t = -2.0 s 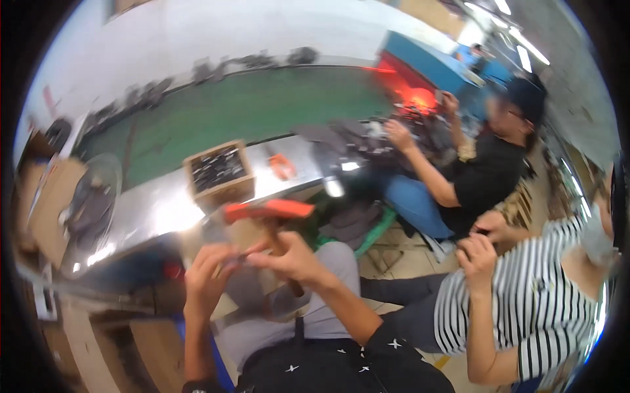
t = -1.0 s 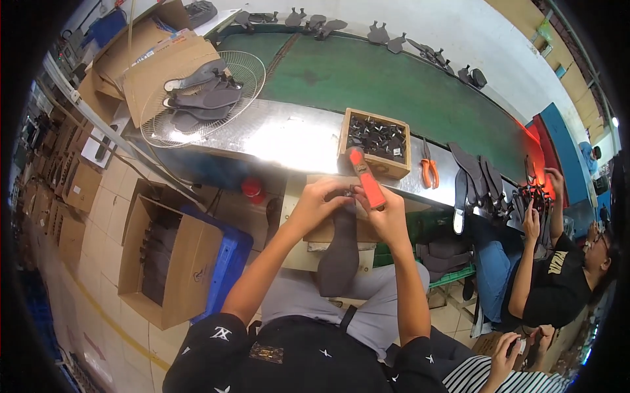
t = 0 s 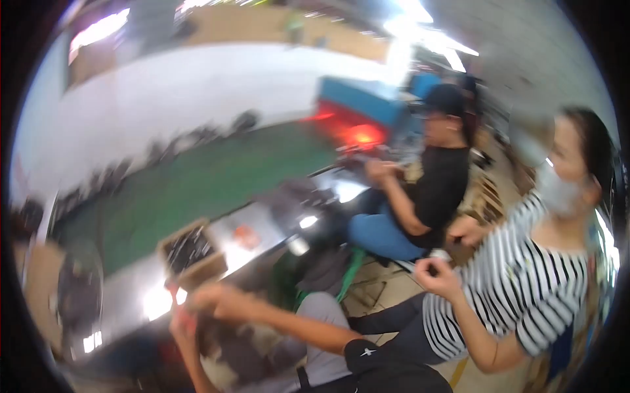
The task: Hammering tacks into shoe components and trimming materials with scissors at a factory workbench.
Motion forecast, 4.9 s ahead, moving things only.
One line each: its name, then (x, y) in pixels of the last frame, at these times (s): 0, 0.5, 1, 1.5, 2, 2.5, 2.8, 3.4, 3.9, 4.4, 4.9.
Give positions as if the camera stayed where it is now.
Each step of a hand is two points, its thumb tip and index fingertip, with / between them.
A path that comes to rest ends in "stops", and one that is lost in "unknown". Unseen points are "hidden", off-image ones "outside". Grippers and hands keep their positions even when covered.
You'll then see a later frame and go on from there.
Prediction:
red-headed hammer with wooden handle: (189, 301) (199, 292) (198, 298) (209, 286) (211, 281) (210, 288) (211, 301) (230, 294) (223, 295) (252, 275) (225, 295)
dark gray shoe sole: (234, 354) (235, 338) (244, 348) (245, 342) (245, 341) (245, 341) (244, 343) (241, 340) stops
small black heel tip with pin: hidden hidden hidden hidden hidden hidden hidden (209, 297) (209, 298) (211, 297) (226, 313)
left hand: (195, 311)/(187, 309) (202, 302)/(199, 296) (206, 306)/(197, 298) (213, 303)/(204, 291) (213, 302)/(205, 290) (213, 302)/(205, 291) (215, 306)/(205, 293) (213, 303)/(207, 294) (215, 305)/(206, 295) (226, 310)/(183, 283) (222, 310)/(205, 289)
right hand: (210, 310)/(193, 305) (209, 301)/(206, 294) (215, 303)/(202, 298) (216, 296)/(209, 288) (217, 293)/(213, 287) (214, 294)/(210, 287) (222, 300)/(213, 297) (241, 311)/(232, 294) (234, 310)/(223, 291) (251, 309)/(242, 284) (235, 312)/(227, 296)

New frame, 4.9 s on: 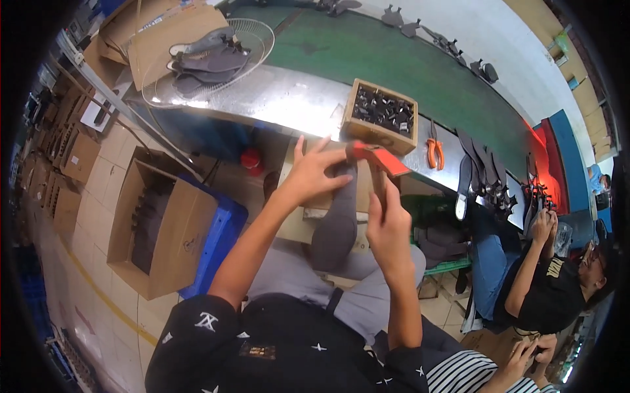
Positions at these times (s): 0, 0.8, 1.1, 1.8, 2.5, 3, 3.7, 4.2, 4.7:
red-headed hammer with wooden handle: (378, 177) (360, 179) (362, 197) stops
orange-handled pliers: (434, 147) (434, 147) (434, 147) (434, 147) (434, 147) (434, 147) (434, 147) (463, 192) (396, 281)
dark gray shoe sole: (337, 221) (355, 306) (359, 315) (319, 333) (297, 344) (299, 346) (325, 312) (338, 315) (357, 302)
small black heel tip with pin: (355, 190) (364, 252) (378, 288) (374, 313) (352, 320) (353, 325) (350, 262) (355, 261) (365, 263)
left hand: (346, 183)/(350, 151) (359, 273)/(346, 272) (364, 311)/(370, 309) (352, 328)/(357, 333) (327, 338)/(330, 337) (325, 343)/(331, 344) (344, 278)/(347, 286) (353, 278)/(352, 284) (361, 279)/(346, 282)
right hand: (372, 200)/(380, 180) (368, 197)/(371, 172) (381, 292)/(362, 275) (368, 325)/(364, 303) (350, 338)/(343, 313) (352, 341)/(343, 314) (442, 170)/(449, 171) (470, 196)/(458, 195) (407, 303)/(394, 293)

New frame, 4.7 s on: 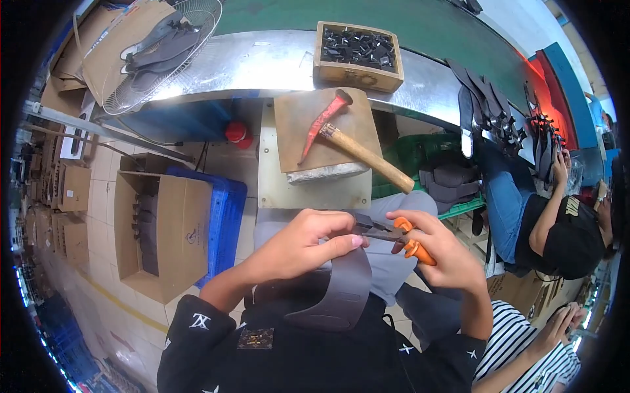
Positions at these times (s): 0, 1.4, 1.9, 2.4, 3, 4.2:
red-headed hammer with wooden handle: (348, 144) (348, 144) (348, 144) (348, 144) (402, 191) (487, 188)
orange-handled pliers: (402, 237) (415, 77) stops
dark gray shoe sole: (345, 282) (146, 60) stops
dark gray shoe sole: hidden hidden (470, 74) (506, 79) (319, 160) (359, 210)
left hand: (360, 240)/(345, 246) (118, 46)/(112, 51) (467, 99)/(461, 79) (502, 77)/(500, 67) (327, 82)/(332, 74) (424, 124)/(419, 72)
right hand: (421, 258)/(403, 250) (424, 108)/(431, 102) (391, 225)/(404, 214) (401, 219)/(406, 209) (400, 218)/(408, 210) (451, 181)/(442, 168)

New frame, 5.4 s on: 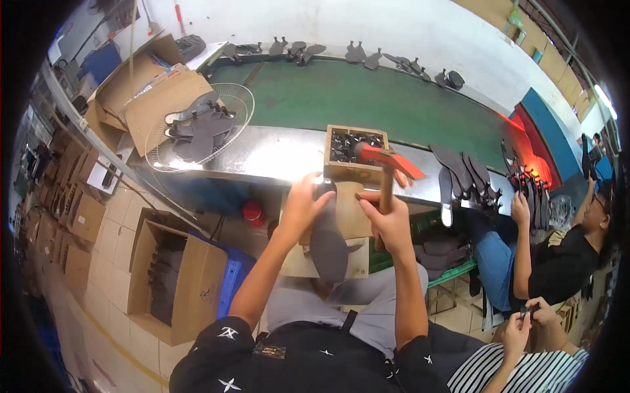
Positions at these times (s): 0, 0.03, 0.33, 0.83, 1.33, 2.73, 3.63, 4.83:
red-headed hammer with wooden handle: (387, 180) (379, 175) (350, 180) (339, 189) (347, 188) (396, 207) (386, 203) (333, 268)
dark gray shoe sole: (328, 239) (327, 237) (333, 247) (336, 253) (337, 256) (335, 255) (336, 271) outside
small black heel tip with pin: (357, 196) (353, 191) (336, 191) (335, 197) (334, 202) (333, 202) (340, 229) (371, 379)
left hand: (333, 197)/(326, 178) (329, 190)/(321, 172) (336, 206)/(334, 193) (332, 210)/(332, 195) (333, 211)/(332, 198) (334, 219)/(325, 185) (336, 242)/(341, 231) outside
right hand: (363, 208)/(363, 202) (358, 200)/(358, 195) (342, 197)/(342, 189) (338, 205)/(338, 193) (342, 202)/(344, 196) (389, 245)/(397, 216) (389, 221)/(395, 197) outside/(371, 370)

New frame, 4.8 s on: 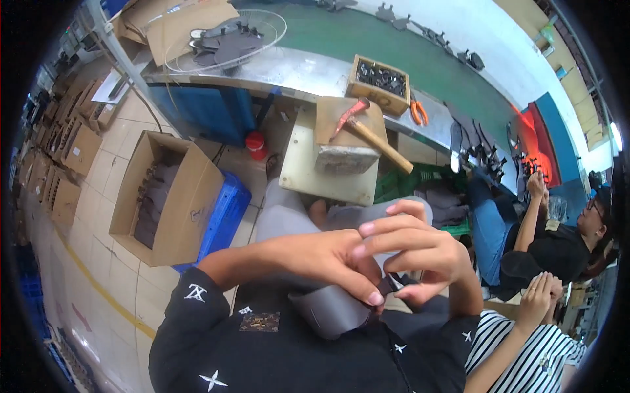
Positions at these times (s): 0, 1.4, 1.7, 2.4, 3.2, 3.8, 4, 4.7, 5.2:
red-headed hammer with wooden handle: (366, 133) (391, 115) (394, 121) (350, 127) (357, 135) stops
orange-handled pliers: (417, 109) (417, 109) (417, 109) (417, 109) (417, 109) (416, 108) (426, 121) (394, 212) (392, 213)
dark gray shoe sole: (340, 307) (349, 169) (355, 167) (351, 213) (256, 95) (355, 222) (341, 224) (348, 229) (348, 229)
small black heel tip with pin: (393, 282) (352, 121) (354, 130) (360, 161) (373, 171) (383, 179) (364, 176) (372, 185) (367, 184)
left hand: (379, 301)/(378, 308) (351, 142)/(346, 118) (356, 141)/(353, 116) (355, 175)/(353, 186) (276, 40)/(285, 46) (382, 188)/(373, 199) (363, 185)/(355, 200) (367, 194)/(365, 209) (365, 190)/(361, 209)
right hand: (394, 301)/(392, 273) (387, 149)/(390, 137) (386, 149)/(389, 145) (370, 151)/(368, 131) (397, 215)/(396, 211) (411, 112)/(418, 114) (419, 128)/(409, 131) (407, 241)/(394, 226) (406, 237)/(395, 232)

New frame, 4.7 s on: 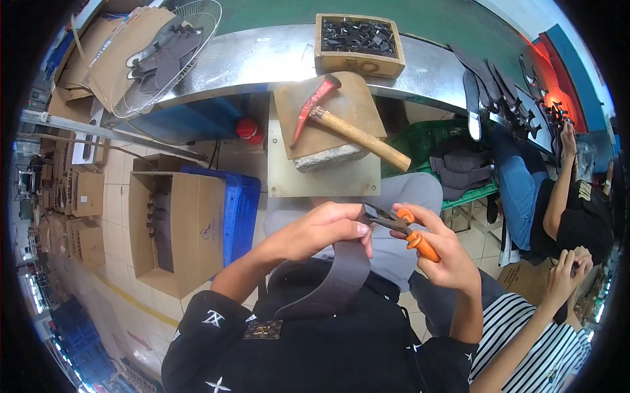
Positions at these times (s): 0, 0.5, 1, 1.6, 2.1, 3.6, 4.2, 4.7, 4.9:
red-headed hammer with wooden handle: (343, 127) (343, 127) (343, 127) (343, 127) (413, 110) (343, 101) (346, 117) stops
orange-handled pliers: (404, 229) (401, 231) (398, 231) (418, 60) (430, 69) stops
dark gray shoe sole: (345, 275) (345, 273) (343, 272) (273, 243) (338, 161) (326, 265) (343, 299) (361, 237) (378, 220)
small black heel tip with pin: (369, 210) (363, 208) (356, 206) (271, 171) (307, 85) hidden (364, 238) (414, 197) (426, 186)
left hand: (362, 229)/(365, 240) (360, 221)/(360, 239) (355, 223)/(353, 239) (279, 188)/(291, 177) (314, 95)/(316, 84) (341, 212)/(340, 208) (350, 264)/(353, 260) (363, 248)/(374, 231) (381, 224)/(384, 214)
right hand: (421, 260)/(405, 244) (420, 257)/(406, 252) (417, 259)/(403, 254) (397, 78)/(412, 64) (403, 150)/(401, 148) (364, 129)/(370, 109) (382, 248)/(340, 230) (430, 197)/(423, 181) (399, 247)/(387, 226)

